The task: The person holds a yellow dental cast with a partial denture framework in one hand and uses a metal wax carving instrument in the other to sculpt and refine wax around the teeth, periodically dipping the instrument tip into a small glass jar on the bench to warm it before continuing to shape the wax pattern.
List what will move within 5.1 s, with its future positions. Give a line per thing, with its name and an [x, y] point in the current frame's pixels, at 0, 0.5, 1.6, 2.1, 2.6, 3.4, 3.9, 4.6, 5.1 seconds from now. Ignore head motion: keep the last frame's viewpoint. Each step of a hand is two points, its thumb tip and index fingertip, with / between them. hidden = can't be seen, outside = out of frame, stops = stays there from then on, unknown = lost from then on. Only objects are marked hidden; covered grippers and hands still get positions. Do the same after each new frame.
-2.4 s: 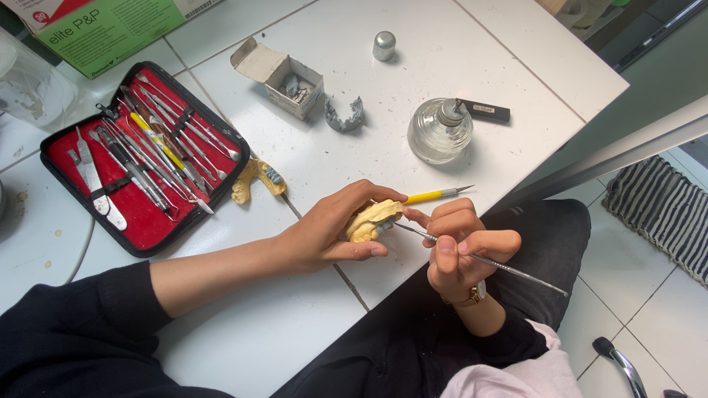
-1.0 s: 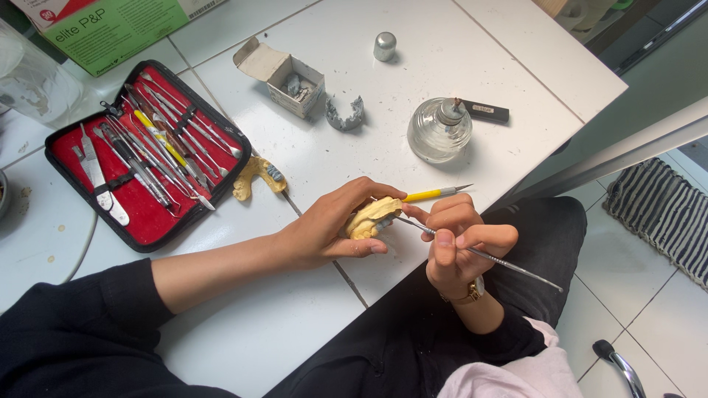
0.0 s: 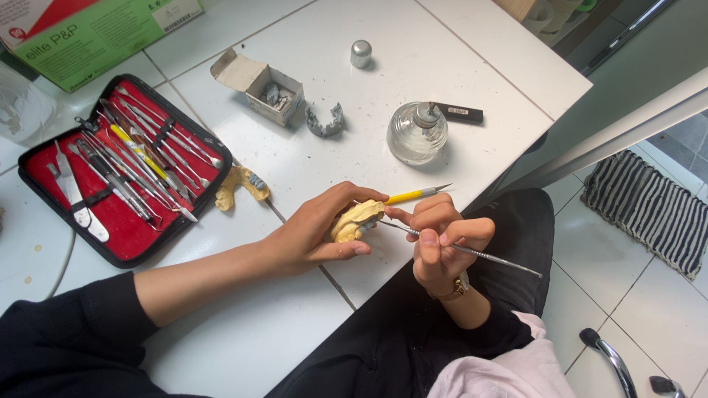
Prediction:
yellow dental cast with gray wax: [357, 220] [357, 220] [360, 216] [370, 227] [375, 210] [351, 166] [343, 164] [346, 171] [349, 175]
metal wax carving instrument: [459, 248] [460, 247] [488, 147] [485, 142] [483, 141] [488, 140] [484, 140] [430, 256] [406, 273]
yellow-handled craft knife: [409, 196] [409, 196] [409, 195] [414, 205] [407, 197] [399, 189] [389, 173] stops
left hand: [372, 253]/[381, 197] [371, 253]/[381, 198] [372, 246]/[382, 196] [377, 257]/[388, 212] [385, 215]/[388, 193] [368, 184]/[359, 143] [357, 187]/[349, 138] [345, 172]/[360, 151] [350, 175]/[366, 155]
right hand: [424, 229]/[450, 228] [425, 229]/[450, 225] [471, 143]/[486, 132] [474, 138]/[483, 127] [473, 136]/[481, 125] [479, 135]/[485, 126] [474, 134]/[483, 131] [410, 247]/[425, 248] [388, 261]/[404, 266]

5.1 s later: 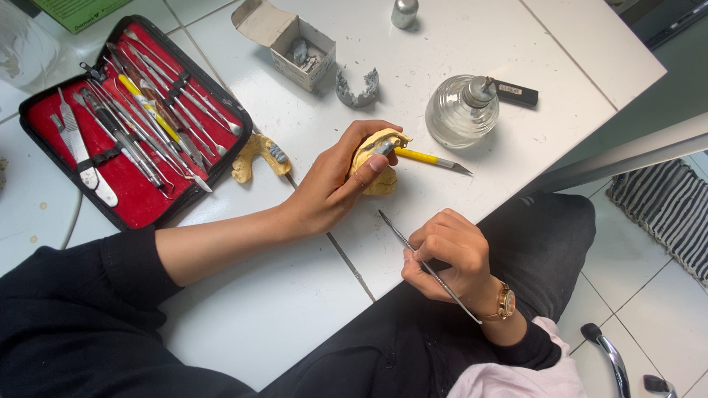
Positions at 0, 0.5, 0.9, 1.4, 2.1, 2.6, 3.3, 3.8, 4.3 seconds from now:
yellow dental cast with gray wax: [378, 156] [378, 156] [377, 155] [378, 155] [378, 154] [378, 154] [379, 154] [382, 156] [390, 181]
metal wax carving instrument: [428, 266] [426, 267] [431, 261] [455, 263] [431, 271] [428, 269] [441, 276] [440, 279] [536, 143]
left hand: [381, 157]/[398, 134] [380, 159]/[397, 133] [378, 158]/[396, 133] [379, 157]/[397, 132] [379, 157]/[396, 133] [379, 156]/[396, 133] [382, 154]/[397, 131] [381, 152]/[400, 137] [400, 189]/[413, 166]
right hand: [410, 251]/[428, 259] [404, 251]/[420, 258] [407, 248]/[423, 254] [431, 242]/[450, 252] [406, 253]/[428, 261] [401, 261]/[422, 263] [413, 262]/[435, 267] [412, 275]/[428, 274] [524, 121]/[545, 126]

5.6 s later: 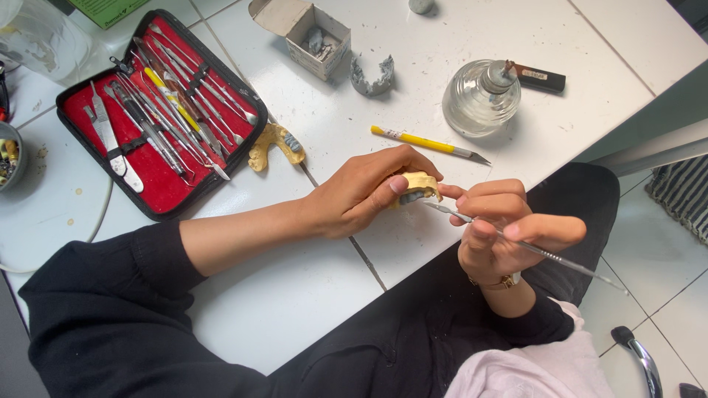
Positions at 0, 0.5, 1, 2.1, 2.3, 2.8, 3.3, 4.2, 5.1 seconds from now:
metal wax carving instrument: [524, 244] [520, 251] [519, 254] [518, 256] [521, 248] [522, 193] [523, 197] [529, 213] [531, 213]
left hand: [405, 177]/[431, 176] [409, 203]/[429, 178] [411, 206]/[430, 178] [411, 205]/[432, 179] [408, 205]/[431, 177] [410, 203]/[429, 176] [408, 202]/[428, 175] [411, 208]/[426, 177] [412, 208]/[426, 175]
right hand: [478, 220]/[513, 217] [485, 214]/[513, 222] [480, 217]/[511, 225] [483, 217]/[511, 226] [487, 212]/[515, 220] [491, 179]/[512, 183] [483, 177]/[508, 183] [492, 187]/[513, 191] [487, 185]/[507, 189]

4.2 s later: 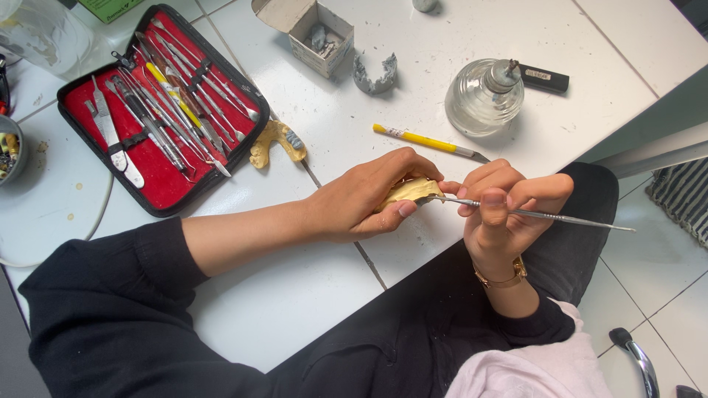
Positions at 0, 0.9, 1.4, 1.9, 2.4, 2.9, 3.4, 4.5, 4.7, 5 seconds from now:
yellow dental cast with gray wax: [413, 192] [410, 191] [410, 190] [410, 190] [410, 190] [411, 191] [408, 189] [401, 184] stops
metal wax carving instrument: [531, 213] [533, 213] [533, 213] [535, 215] [534, 217] [533, 216] outside [633, 132] [620, 144] [657, 127]
left hand: [413, 207]/[428, 177] [413, 207]/[428, 175] [412, 206]/[427, 174] [413, 205]/[426, 175] [413, 205]/[426, 175] [413, 206]/[426, 175] [407, 200]/[424, 174] [400, 193]/[414, 169] [400, 193]/[416, 168] [405, 191]/[421, 168]
right hand: [494, 187]/[515, 191] [489, 185]/[509, 189] [488, 183]/[512, 185] [489, 183]/[514, 187] [490, 183]/[515, 187] [493, 183]/[515, 186] [703, 109]/outside [666, 94]/[656, 123] [648, 108]/[652, 128] [629, 121]/[617, 140]

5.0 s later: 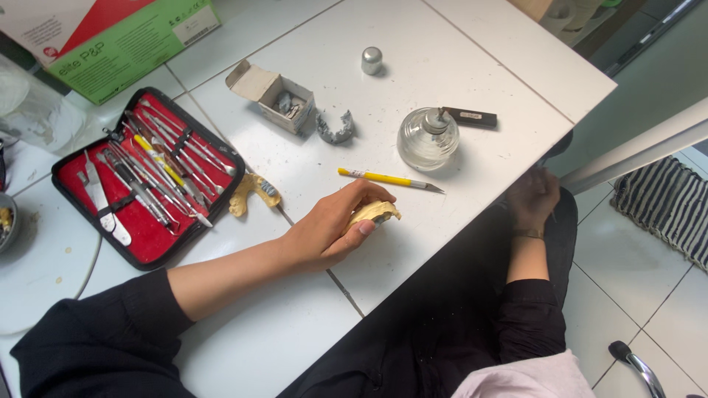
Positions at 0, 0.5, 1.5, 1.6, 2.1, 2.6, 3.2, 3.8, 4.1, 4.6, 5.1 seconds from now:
yellow dental cast with gray wax: [374, 214] [382, 209] [389, 208] [389, 208] [392, 211] [389, 210] [387, 212] [378, 214] stops
metal wax carving instrument: [580, 146] [629, 113] [514, 135] [517, 134] [510, 138] [506, 139] [499, 148] [460, 229] [462, 208] [458, 212] [457, 212]
left hand: [371, 221]/[386, 200] [384, 216]/[395, 194] [393, 216]/[406, 191] [395, 217]/[405, 191] [397, 218]/[407, 193] [395, 215]/[407, 195] [392, 212]/[407, 198] [379, 208]/[391, 201] [378, 209]/[392, 201] stops
right hand: [560, 143]/[554, 159] [643, 116]/[635, 129] [507, 128]/[517, 131] [508, 127]/[517, 133] [501, 127]/[511, 131] [498, 127]/[510, 135] [483, 132]/[496, 132] [428, 215]/[449, 209] [432, 190]/[445, 201] [420, 198]/[440, 205] [419, 198]/[438, 204]

